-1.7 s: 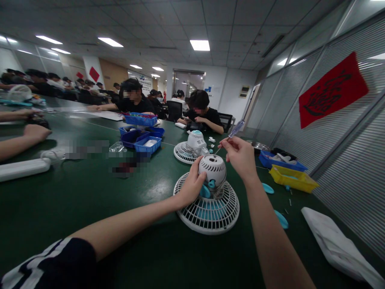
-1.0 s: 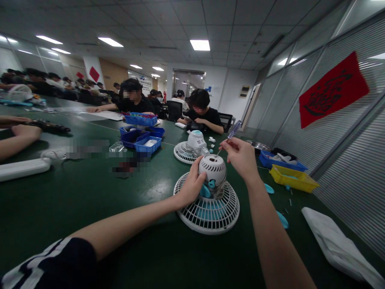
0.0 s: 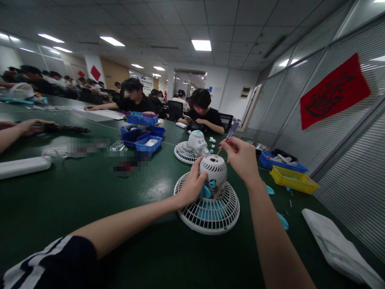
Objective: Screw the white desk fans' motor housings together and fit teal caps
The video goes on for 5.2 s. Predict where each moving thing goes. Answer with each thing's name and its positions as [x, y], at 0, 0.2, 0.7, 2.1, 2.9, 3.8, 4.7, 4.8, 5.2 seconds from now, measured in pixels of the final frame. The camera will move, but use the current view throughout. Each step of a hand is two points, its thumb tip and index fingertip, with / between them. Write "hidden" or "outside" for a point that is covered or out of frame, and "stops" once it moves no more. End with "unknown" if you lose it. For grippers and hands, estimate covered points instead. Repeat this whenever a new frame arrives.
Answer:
screwdriver with clear purple handle: [228, 137] [228, 137] [228, 137] [226, 138] [234, 135] [240, 141] [229, 152] [227, 155] [226, 154]
teal oval cap: [206, 191] [206, 191] [206, 191] [206, 191] [206, 191] [206, 159] [214, 158] stops
left hand: [206, 172]/[204, 157] [206, 172]/[204, 157] [206, 171]/[204, 157] [206, 172]/[204, 157] [206, 168]/[205, 155] [204, 161]/[198, 171] [197, 151]/[200, 150] [197, 152]/[201, 149] [203, 168]/[205, 156]
right hand: [222, 143]/[219, 146] [223, 144]/[219, 146] [223, 144]/[219, 146] [221, 146]/[218, 148] [228, 142]/[227, 147] [230, 141]/[226, 144] [220, 157]/[223, 158] stops

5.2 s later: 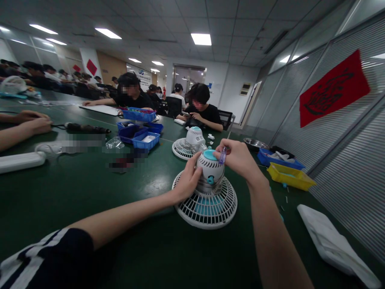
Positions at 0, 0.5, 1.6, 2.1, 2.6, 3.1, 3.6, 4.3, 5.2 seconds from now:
screwdriver with clear purple handle: [224, 150] [223, 150] [245, 153] [238, 141] [241, 140] [240, 136] [236, 137] [239, 137] [240, 138]
left hand: [201, 164]/[203, 152] [206, 171]/[206, 153] stops
right hand: [216, 154]/[218, 155] [216, 154]/[217, 155] [231, 150]/[235, 156] [220, 136]/[220, 147] [228, 139]/[226, 151] [227, 133]/[223, 145] [223, 136]/[223, 149] [226, 138]/[225, 150] [225, 138]/[225, 149]

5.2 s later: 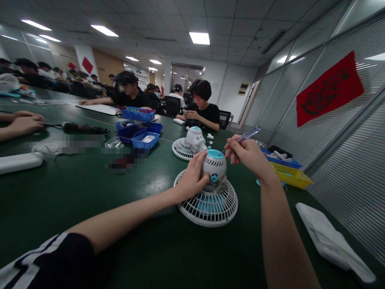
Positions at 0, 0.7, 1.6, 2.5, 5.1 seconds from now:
white desk fan with teal blades: [209, 189] [209, 189] [211, 187] [218, 178] [227, 149]
screwdriver with clear purple handle: [241, 139] [255, 136] [232, 145] [211, 196] [223, 134]
teal oval cap: [196, 129] [196, 129] [196, 129] [196, 129] [213, 131]
left hand: [207, 174]/[210, 153] [207, 175]/[207, 153] [210, 174]/[209, 153] [182, 144]/[187, 145] unknown
right hand: [226, 139]/[226, 149] [238, 132]/[236, 144] [215, 139]/[216, 149] [203, 180]/[203, 182] [209, 127]/[215, 134]

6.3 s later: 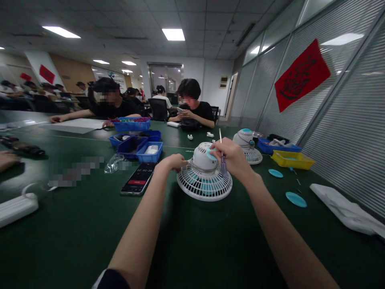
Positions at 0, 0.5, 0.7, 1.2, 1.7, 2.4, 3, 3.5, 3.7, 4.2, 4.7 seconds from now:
white desk fan with teal blades: [205, 172] [205, 172] [206, 172] [207, 174] [211, 176] [231, 190] stops
screwdriver with clear purple handle: [223, 157] [209, 173] [218, 165] [250, 155] [272, 138] [270, 140] [255, 136] [249, 136] [249, 137] [244, 136] [246, 135]
teal oval cap: [211, 155] [209, 167] [209, 172] [236, 188] stops
left hand: [186, 166]/[185, 168] [190, 161]/[188, 166] [192, 158]/[191, 160] [206, 150]/[202, 145] [212, 154]/[208, 147] [233, 168]/[224, 156] stops
right hand: [213, 151]/[213, 156] [205, 169]/[208, 171] [214, 164]/[222, 167] [236, 148]/[241, 157] [256, 128]/[252, 138] [255, 132]/[254, 136] [242, 136]/[240, 147] [237, 140]/[236, 150] [237, 140]/[236, 150] [233, 140]/[234, 147] [234, 138]/[240, 145]

